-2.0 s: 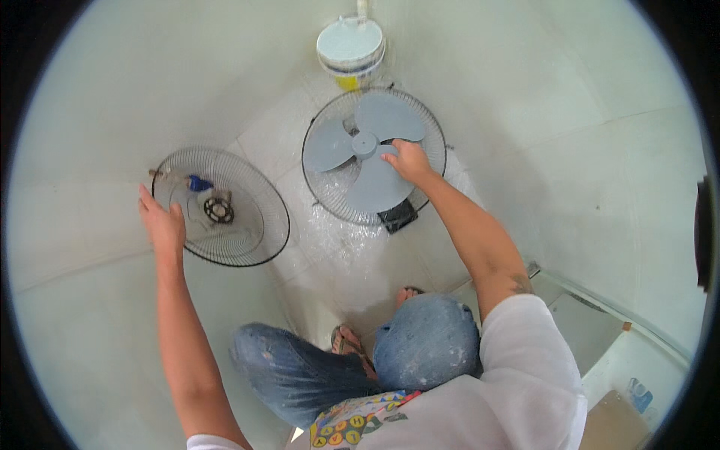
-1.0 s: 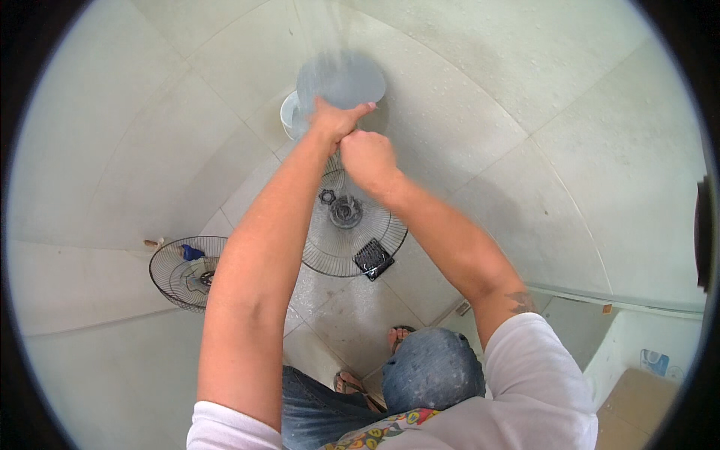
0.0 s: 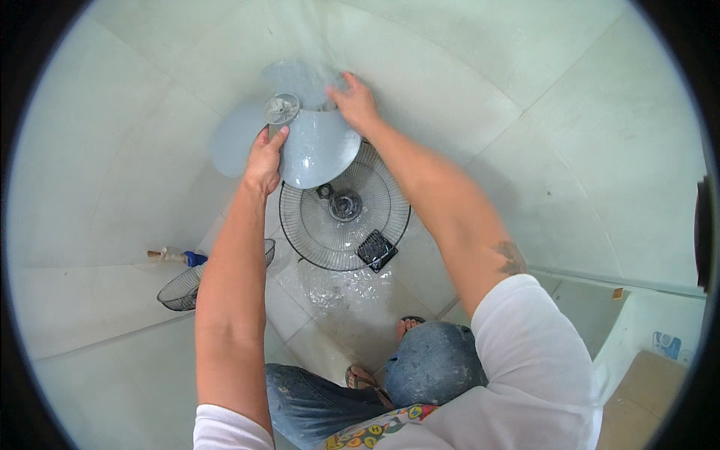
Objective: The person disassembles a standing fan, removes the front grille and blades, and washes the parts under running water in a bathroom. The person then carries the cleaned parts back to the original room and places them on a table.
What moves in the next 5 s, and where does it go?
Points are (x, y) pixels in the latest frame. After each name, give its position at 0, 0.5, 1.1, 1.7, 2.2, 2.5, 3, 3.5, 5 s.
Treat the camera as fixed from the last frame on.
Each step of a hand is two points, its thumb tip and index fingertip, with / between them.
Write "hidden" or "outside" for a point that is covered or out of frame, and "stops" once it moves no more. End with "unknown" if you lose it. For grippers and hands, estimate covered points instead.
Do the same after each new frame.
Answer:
grey three-blade fan propeller: (286, 119) (272, 109) (322, 116) (312, 122) (290, 135) (302, 135) (331, 121) (314, 121) (328, 142)
left hand: (288, 122)/(286, 118) (290, 105)/(281, 103) (327, 104)/(324, 110) (302, 107)/(289, 124) (275, 134)/(275, 145) (283, 131)/(284, 137) (319, 128)/(318, 134) (297, 114)/(298, 102) (323, 111)/(297, 102)
right hand: (328, 89)/(344, 72) (343, 97)/(340, 101) (380, 121)/(388, 122) (361, 139)/(366, 126) (339, 109)/(362, 103) (367, 98)/(362, 94) (384, 72)/(391, 57) (382, 88)/(386, 80) (354, 84)/(353, 96)

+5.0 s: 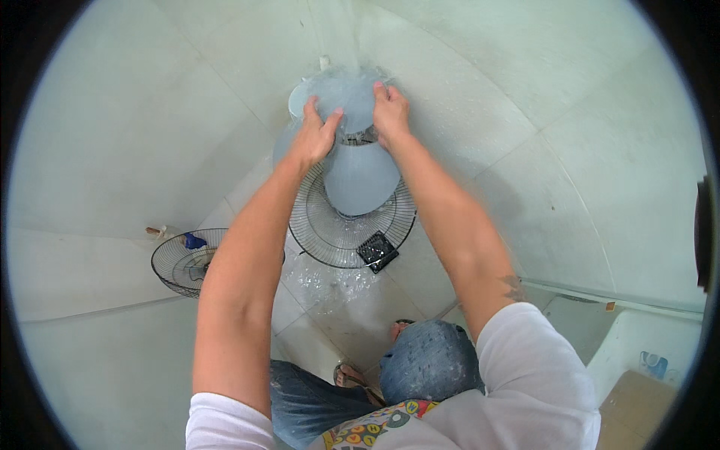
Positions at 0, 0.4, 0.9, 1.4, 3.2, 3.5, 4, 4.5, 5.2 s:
grey three-blade fan propeller: (344, 137) (333, 154) (340, 171) (343, 142) (318, 305) stops
black wire front grille with centre badge: (352, 208) (352, 208) (352, 208) (352, 208) (352, 208) (352, 208) (352, 208) (349, 214) (363, 103)
black ring-shaped lock nut: (330, 190) (330, 190) (330, 190) (330, 190) (330, 190) (329, 192) (332, 130) (317, 151) (283, 201)
round black blade cap: (350, 201) (350, 201) (350, 201) (350, 201) (350, 210) (377, 187) (350, 88) hidden hidden
left hand: (342, 109)/(318, 98) (317, 69)/(318, 80) (307, 85)/(331, 93) (322, 63)/(328, 63) (325, 235)/(321, 222) (334, 205)/(336, 188) (323, 120)/(338, 123) (344, 105)/(350, 104) (310, 196)/(314, 196)
right hand: (374, 88)/(371, 98) (345, 80)/(314, 85) (312, 62)/(322, 59) (353, 68)/(364, 74) (353, 213)/(352, 202) (375, 174)/(369, 176) (353, 74)/(348, 77) (403, 221)/(408, 228) (429, 94)/(422, 72)

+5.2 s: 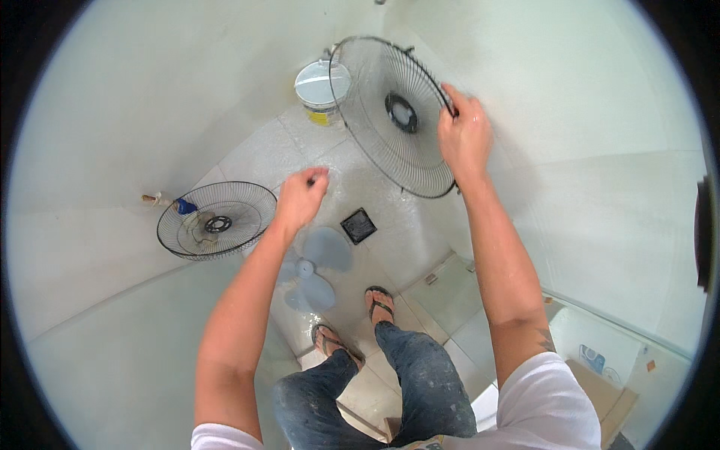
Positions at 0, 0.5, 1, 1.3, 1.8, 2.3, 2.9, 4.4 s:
black wire front grille with centre badge: (398, 115) (360, 63) (382, 74) (372, 89) (383, 80) (402, 96) (372, 95) (339, 107)
black ring-shaped lock nut: (312, 181) (338, 44) (356, 30) (386, 104) (380, 63) (354, 82) (374, 126) hidden
left hand: (324, 174)/(325, 173) (341, 14)/(347, 23) (351, 3)/(365, 10) (413, 93)/(402, 87) (384, 33)/(387, 36) (367, 55)/(369, 58) (391, 121)/(393, 116) (272, 151)/(260, 163)
right hand: (444, 110)/(443, 89) (374, 44)/(374, 21) (399, 60)/(410, 39) (384, 33)/(387, 28) (402, 118)/(417, 91) (429, 84)/(434, 68) (380, 16)/(374, 14) (441, 93)/(437, 79)

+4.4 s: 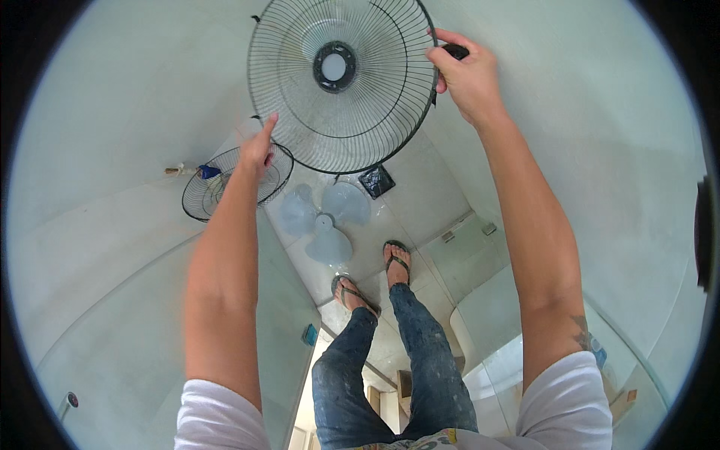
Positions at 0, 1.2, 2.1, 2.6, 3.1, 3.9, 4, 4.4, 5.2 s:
grey three-blade fan propeller: (324, 220) (324, 220) (324, 220) (324, 220) (324, 220) (328, 215) (323, 216) (300, 212) (262, 119)
black wire rear grille with open hub: (228, 182) (228, 182) (228, 182) (228, 182) (228, 182) (228, 182) (228, 182) (233, 179) (258, 165)
black wire front grille with centre badge: (336, 70) (285, 41) (345, 48) (365, 36) (362, 106) (401, 122) (399, 131) (404, 127) (409, 121)
black ring-shaped lock nut: hidden (310, 136) (338, 62) (387, 26) (345, 111) hidden hidden hidden hidden
round black blade cap: (454, 52) (395, 50) outside outside hidden hidden hidden hidden hidden
left hand: (277, 116)/(270, 127) (297, 115)/(296, 108) (327, 32)/(343, 41) outside (348, 75)/(359, 72) (307, 215)/(302, 218) (310, 217)/(304, 215) (286, 204)/(281, 197) (225, 152)/(225, 146)
right hand: (429, 51)/(428, 37) (383, 26)/(382, 36) (371, 21)/(374, 16) outside unknown

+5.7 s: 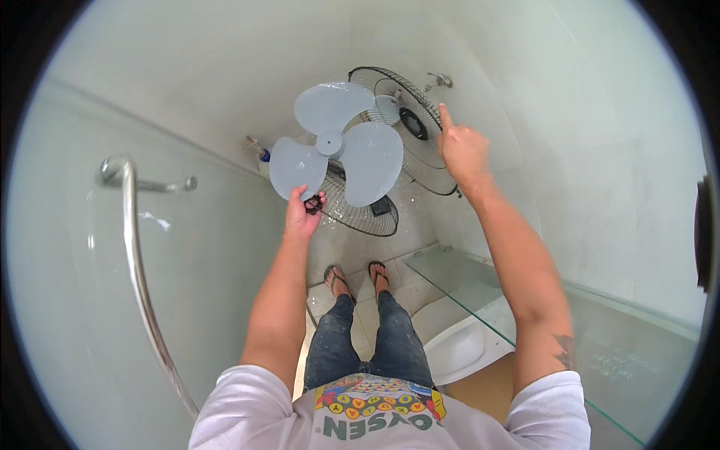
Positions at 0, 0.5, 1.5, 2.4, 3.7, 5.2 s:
grey three-blade fan propeller: (331, 143) (318, 164) (285, 189) (285, 357) outside outside
black wire rear grille with open hub: (353, 197) (353, 212) (369, 208) (266, 344) outside (389, 418)
black wire front grille with centre badge: (411, 125) (404, 110) (399, 112) (348, 231) (273, 423) (313, 409)
black ring-shaped lock nut: (313, 205) (310, 223) (321, 232) hidden outside (416, 425)
left hand: (303, 184)/(312, 183) (297, 204)/(309, 199) (298, 214)/(316, 218) (286, 351)/(290, 355) outside (410, 440)/(417, 428)
right hand: (444, 135)/(442, 106) (436, 97)/(422, 74) (429, 94)/(413, 80) (361, 203)/(343, 197) (241, 405)/(237, 414) (291, 397)/(286, 397)

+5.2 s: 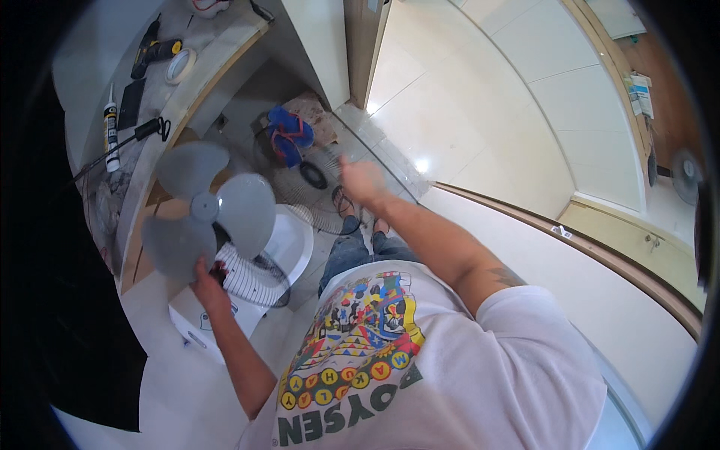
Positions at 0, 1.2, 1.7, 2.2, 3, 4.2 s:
grey three-blade fan propeller: (206, 207) (260, 196) (302, 167) (357, 149) (364, 145) (430, 38)
black wire rear grille with open hub: (252, 265) (273, 257) hidden hidden (400, 183) (434, 59)
black wire front grille with centre badge: (312, 177) (503, 109) (502, 52) (479, 1) (519, 14) (558, 12)
black ring-shaped lock nut: (218, 272) (251, 257) hidden hidden hidden hidden
round black blade cap: hidden (514, 150) (528, 104) (527, 36) (568, 52) (600, 57)
left hand: (203, 258)/(206, 258) (244, 228)/(242, 236) (294, 199)/(295, 206) (372, 184)/(364, 199) (390, 162)/(383, 179) (420, 39)/(417, 52)
right hand: (349, 177)/(349, 161) (518, 140)/(512, 140) (531, 90)/(527, 90) (522, 22)/(515, 25) (562, 37)/(556, 40) (596, 44)/(588, 42)

